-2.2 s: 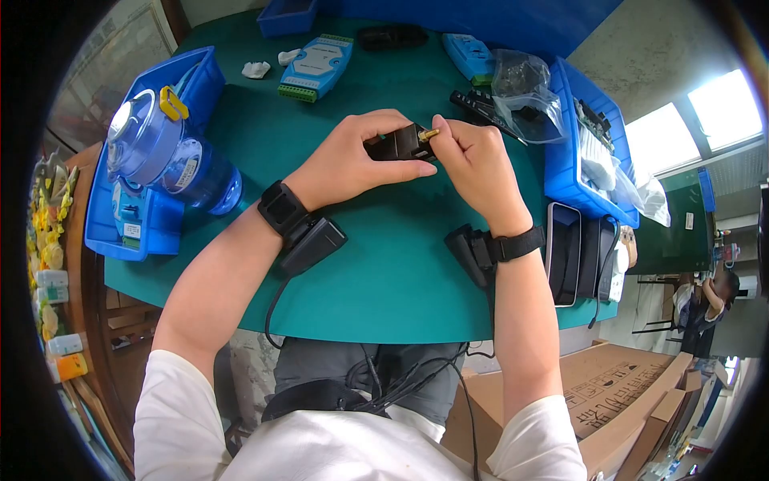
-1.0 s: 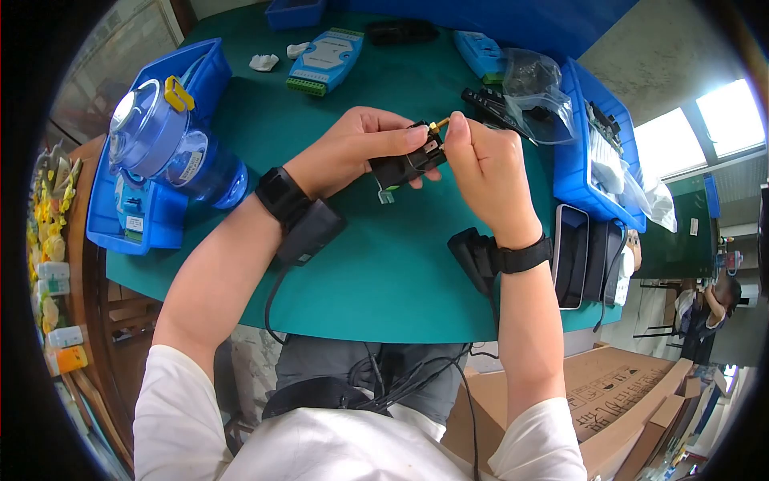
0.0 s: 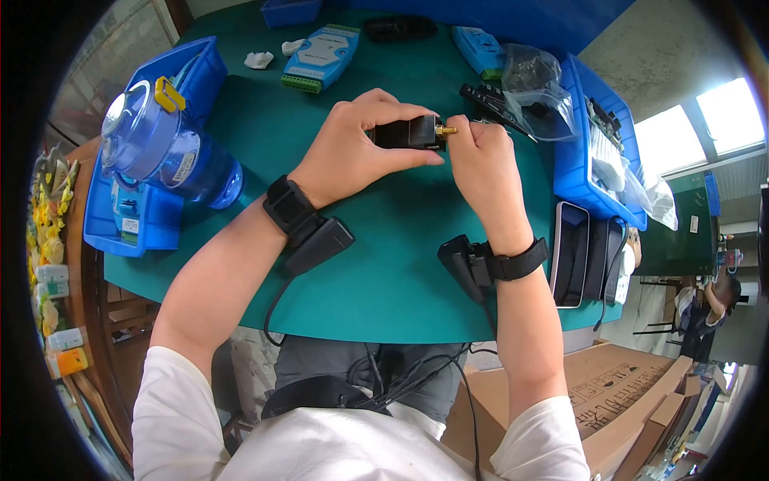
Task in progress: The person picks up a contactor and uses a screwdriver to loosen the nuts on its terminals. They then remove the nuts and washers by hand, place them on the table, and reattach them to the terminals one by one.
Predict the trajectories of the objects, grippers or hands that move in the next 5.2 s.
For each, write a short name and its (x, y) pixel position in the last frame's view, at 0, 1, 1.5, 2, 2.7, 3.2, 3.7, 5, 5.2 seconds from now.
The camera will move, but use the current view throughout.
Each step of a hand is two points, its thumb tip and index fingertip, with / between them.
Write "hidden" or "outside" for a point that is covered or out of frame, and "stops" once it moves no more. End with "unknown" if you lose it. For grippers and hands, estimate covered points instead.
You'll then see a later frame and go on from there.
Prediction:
black contactor with brass terminals: (407, 133) (406, 126) (405, 127) (407, 147) (405, 111) (421, 99) (436, 115) (434, 111) (433, 109)
left hand: (427, 165)/(430, 120) (429, 152)/(426, 114) (426, 149)/(427, 116) (422, 128)/(427, 129) (392, 80)/(414, 90) (394, 82)/(411, 86) (404, 98)/(396, 129) (398, 90)/(392, 126) (397, 87)/(394, 122)
right hand: (456, 119)/(454, 146) (455, 108)/(445, 144) (452, 107)/(448, 145) (448, 111)/(449, 148) (458, 93)/(439, 85) (442, 95)/(422, 93) (469, 90)/(446, 119) (451, 89)/(455, 86) (447, 92)/(455, 81)

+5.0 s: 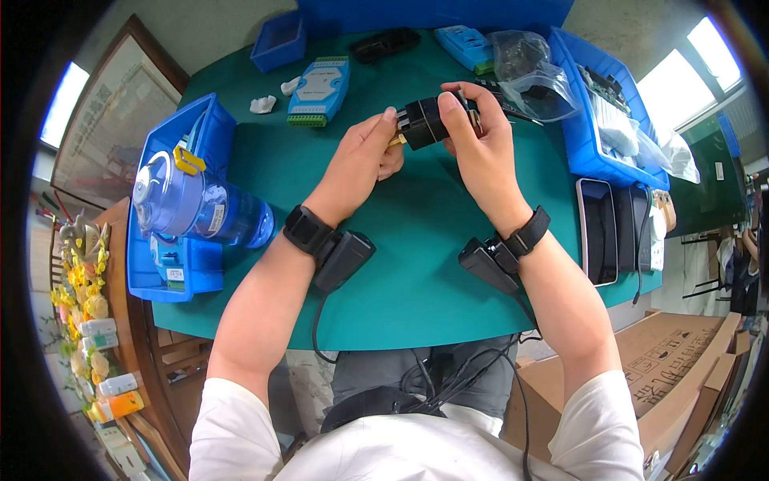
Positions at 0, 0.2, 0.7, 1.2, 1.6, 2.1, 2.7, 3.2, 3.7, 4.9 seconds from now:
black contactor with brass terminals: (431, 121) (429, 120) (444, 121) (457, 123) (454, 127) (451, 127) (443, 125) (439, 119) stops
left hand: (393, 109)/(397, 143) (391, 107)/(397, 140) (403, 114)/(404, 159) (428, 149)/(422, 160) (427, 149)/(415, 168) (427, 153)/(416, 169) (423, 145)/(411, 172) (419, 141)/(413, 169) (420, 140)/(416, 169) (411, 126)/(408, 151)
right hand: (440, 98)/(445, 92) (436, 102)/(443, 88) (463, 88)/(446, 86) (472, 86)/(453, 90) (462, 89)/(453, 100) (453, 93)/(441, 110) (447, 91)/(438, 108) (448, 92)/(434, 103) (453, 89)/(436, 95) (441, 98)/(446, 104)

